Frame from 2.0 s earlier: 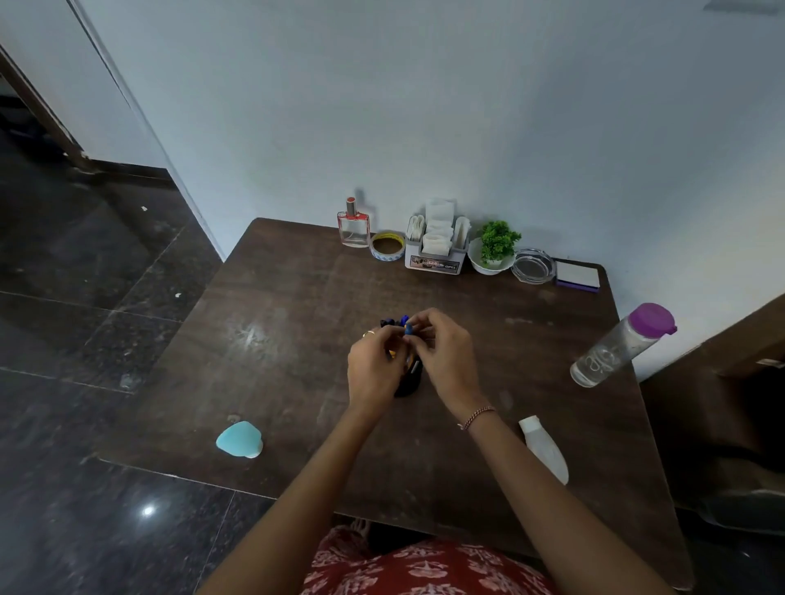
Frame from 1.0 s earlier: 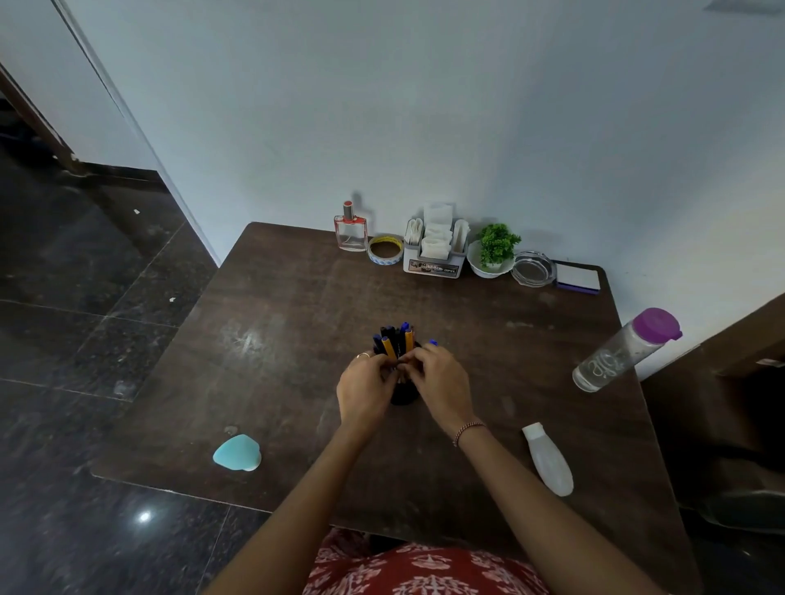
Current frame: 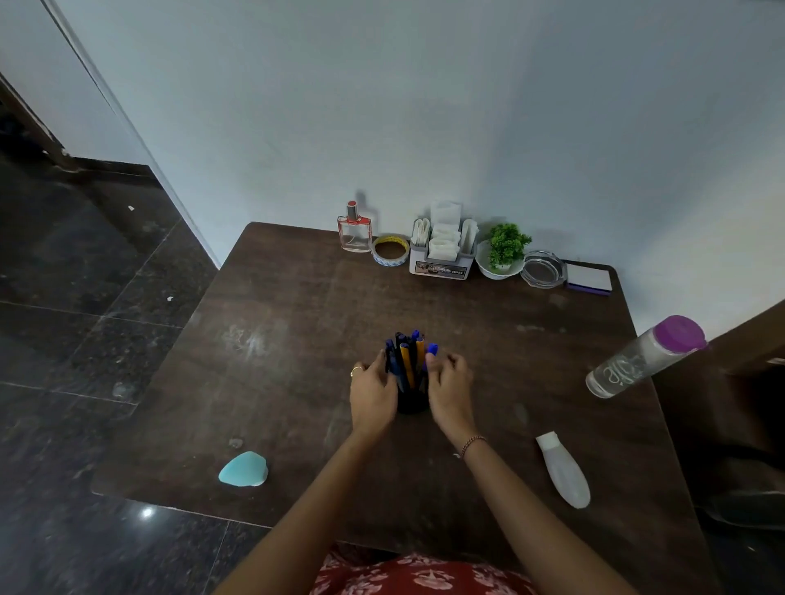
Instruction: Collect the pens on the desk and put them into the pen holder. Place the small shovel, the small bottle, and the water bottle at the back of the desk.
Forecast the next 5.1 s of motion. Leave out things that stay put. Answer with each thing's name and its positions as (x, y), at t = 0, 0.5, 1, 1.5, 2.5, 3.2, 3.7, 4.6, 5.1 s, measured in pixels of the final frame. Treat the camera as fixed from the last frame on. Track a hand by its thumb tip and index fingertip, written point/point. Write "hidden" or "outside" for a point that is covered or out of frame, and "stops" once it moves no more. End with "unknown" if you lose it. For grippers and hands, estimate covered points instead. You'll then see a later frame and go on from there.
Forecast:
black mesh pen holder with pens: (412, 386) (398, 371) (339, 290) (315, 239) (320, 234) stops
small teal shovel: (244, 470) (244, 470) (244, 470) (244, 470) (244, 470) (244, 470) (244, 470) (252, 429) (253, 287)
left hand: (386, 371)/(387, 348) (372, 352)/(370, 340) (318, 283)/(313, 270) (299, 235)/(295, 221) (296, 231)/(290, 226) (239, 347)/(243, 336) (217, 479)/(218, 460) (245, 437)/(243, 420) (239, 287)/(239, 277)
right hand: (431, 356)/(433, 359) (424, 355)/(426, 356) (359, 274)/(356, 269) (329, 236)/(328, 228) (328, 250)/(332, 243) (307, 356)/(305, 343) (283, 444)/(278, 422) (260, 422)/(255, 409) (253, 274)/(257, 268)

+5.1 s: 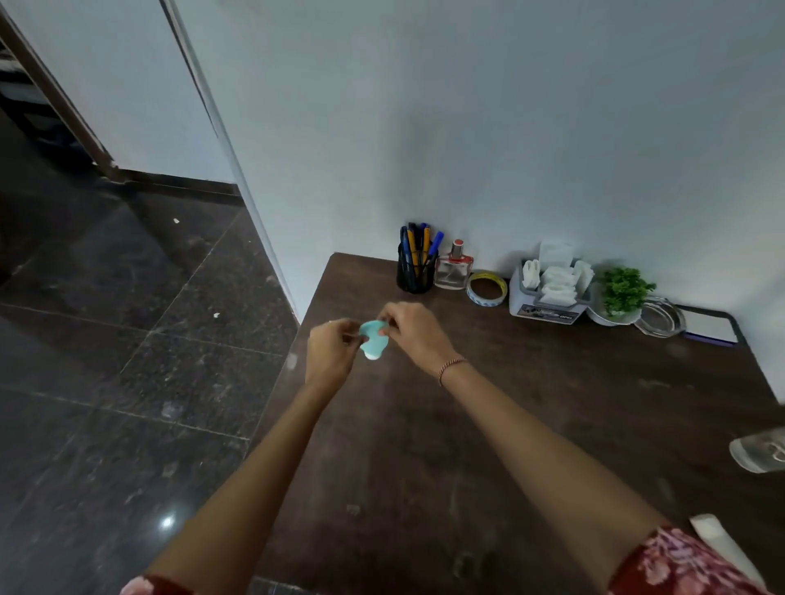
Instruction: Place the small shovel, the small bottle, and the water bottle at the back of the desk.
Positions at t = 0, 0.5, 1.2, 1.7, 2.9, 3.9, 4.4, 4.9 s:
small teal shovel: (374, 339) (373, 256) (387, 259) stops
small white bottle: (729, 548) (729, 548) (729, 548) (729, 548) (729, 548) (719, 553) (647, 493) (520, 402)
left hand: (362, 339)/(360, 326) (359, 249)/(361, 243) (371, 250)/(377, 247) (363, 240)/(364, 228) (529, 432)/(523, 429) (726, 569)/(739, 573) (638, 501)/(649, 503) (496, 401)/(514, 407)
right hand: (380, 327)/(381, 318) (374, 237)/(382, 230) (391, 234)/(397, 231) (384, 230)/(394, 218) (553, 462)/(552, 453) (756, 570)/(738, 538) (690, 513)/(662, 489) (539, 419)/(535, 401)

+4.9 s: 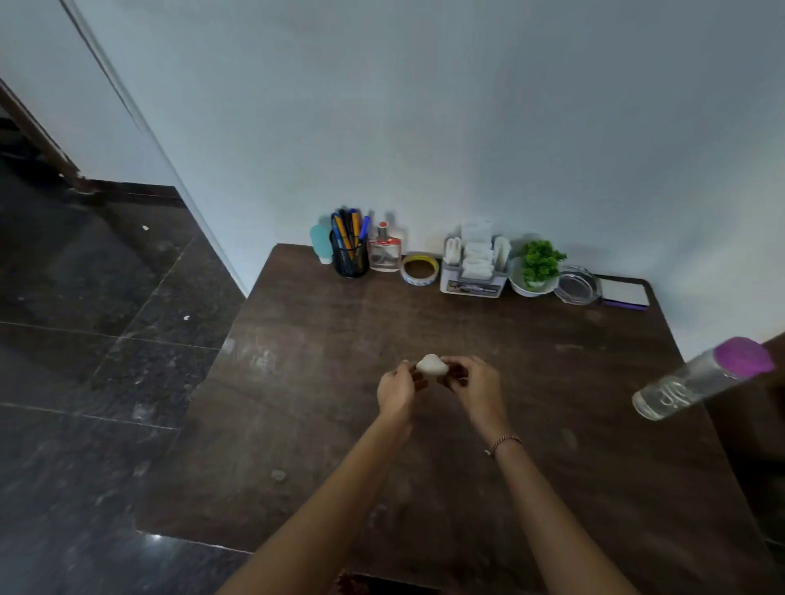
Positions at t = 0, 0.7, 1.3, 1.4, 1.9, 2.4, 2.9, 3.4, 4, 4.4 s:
small white bottle: (432, 366) (288, 251) (288, 231) (290, 233) (300, 243) stops
left hand: (405, 364)/(424, 370) (278, 260)/(285, 257) (275, 224)/(277, 221) (277, 226)/(279, 222) (284, 238)/(289, 235) (290, 234)/(287, 223) (270, 231)/(268, 221) (323, 270)/(321, 258) (495, 334)/(488, 316) (640, 347)/(632, 326)
right hand: (443, 378)/(441, 362) (291, 246)/(300, 236) (287, 219)/(295, 216) (290, 221)/(296, 219) (297, 227)/(305, 226) (301, 227)/(308, 226) (304, 224)/(310, 214) (353, 275)/(359, 265) (521, 365)/(519, 354) (688, 344)/(679, 333)

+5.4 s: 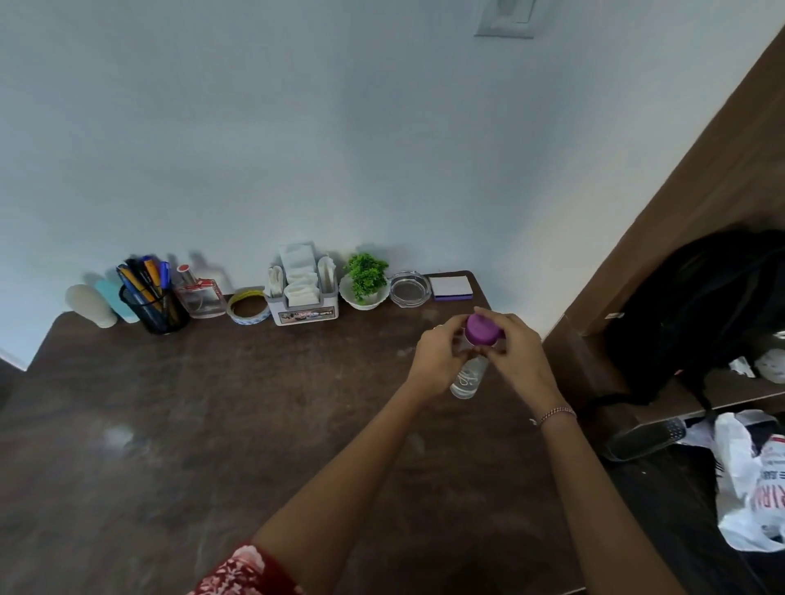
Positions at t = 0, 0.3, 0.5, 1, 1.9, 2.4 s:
clear water bottle with purple cap: (473, 358) (405, 356) (346, 352) (176, 344) (26, 298) (37, 292)
left hand: (472, 353)/(471, 320) (399, 349)/(395, 314) (337, 344)/(327, 307) (153, 327)/(131, 293) outside (2, 269)/outside
right hand: (478, 353)/(479, 310) (402, 350)/(399, 304) (334, 344)/(330, 299) (135, 328)/(130, 282) outside outside

